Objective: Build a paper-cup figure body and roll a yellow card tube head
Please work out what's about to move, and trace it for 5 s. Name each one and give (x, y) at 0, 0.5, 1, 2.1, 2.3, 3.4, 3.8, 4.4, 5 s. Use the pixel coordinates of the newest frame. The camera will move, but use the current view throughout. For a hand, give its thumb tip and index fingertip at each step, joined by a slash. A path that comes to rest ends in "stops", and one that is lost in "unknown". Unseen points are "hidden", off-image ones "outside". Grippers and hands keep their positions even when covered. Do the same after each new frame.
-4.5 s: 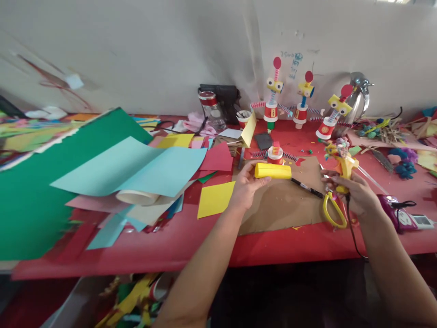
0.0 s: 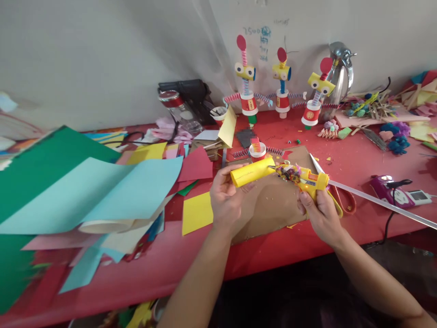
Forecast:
yellow card tube: (253, 171) (252, 171) (264, 175) (266, 205) (263, 208) (267, 200) stops
yellow hot glue gun: (308, 180) (324, 163) (329, 159) (327, 162) stops
light blue paper strip: (83, 268) (83, 268) (83, 268) (83, 268) (83, 268) (83, 268) (83, 268) (90, 268) (142, 275)
left hand: (256, 181)/(241, 168) (253, 180)/(239, 168) (262, 185)/(251, 171) (258, 216)/(255, 195) (256, 220)/(251, 198) (158, 267)/(168, 263) (114, 288)/(118, 285) (81, 286)/(79, 290) (184, 295)/(190, 311)
right hand: (299, 194)/(299, 197) (315, 169)/(317, 177) (324, 168)/(331, 167) (296, 216)/(290, 218) (295, 218)/(289, 220) (271, 209)/(274, 192) stops

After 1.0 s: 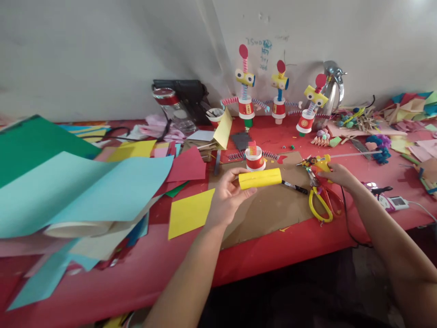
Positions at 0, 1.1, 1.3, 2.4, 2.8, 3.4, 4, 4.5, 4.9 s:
yellow card tube: (260, 179) (260, 208) (256, 212) (261, 203) (262, 202) (262, 202) (262, 202) (262, 203) (262, 207)
light blue paper strip: (41, 281) (41, 281) (41, 281) (41, 281) (41, 281) (55, 278) (122, 283) (132, 273) (146, 271)
left hand: (258, 188)/(248, 174) (251, 219)/(249, 198) (249, 223)/(245, 201) (142, 273)/(153, 269) (84, 300)/(90, 296) (40, 300)/(37, 305) (168, 304)/(173, 322) (151, 304)/(168, 282) (171, 299)/(191, 281)
right hand: (316, 173)/(323, 173) (289, 219)/(283, 221) (288, 221)/(282, 223) (264, 212)/(268, 196) (265, 210)/(269, 195) (265, 210)/(269, 195) (265, 210)/(268, 194) (268, 211)/(266, 195) (272, 214)/(267, 198)

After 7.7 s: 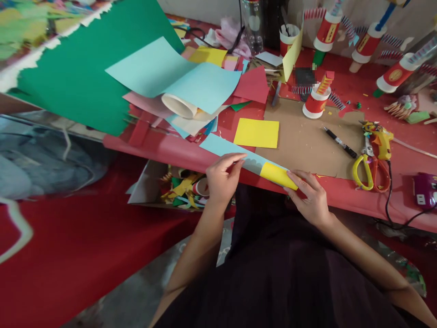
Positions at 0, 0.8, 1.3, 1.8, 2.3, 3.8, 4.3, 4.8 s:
yellow card tube: (279, 176) (320, 136) (324, 123) (316, 128) (315, 130) stops
light blue paper strip: (244, 158) (253, 162) (209, 99) (195, 50) (206, 58) (229, 46) (221, 54) (215, 61)
large light blue sheet: (174, 77) (174, 77) (174, 77) (174, 77) (180, 86) (159, 82) (202, 90) (205, 85)
red paper sheet: (253, 85) (253, 85) (253, 85) (253, 85) (253, 85) (183, 35) (230, 64) (262, 80)
left hand: (242, 159)/(247, 155) (220, 150)/(208, 136) (178, 90)/(169, 88) (177, 76)/(136, 32) (246, 105)/(249, 89) (181, 51)/(181, 55) (200, 69)/(195, 48) (189, 139)/(177, 127)
right hand: (288, 186)/(285, 170) (321, 148)/(326, 136) (329, 133)/(331, 123) (320, 136)/(322, 129) (318, 137)/(319, 130) stops

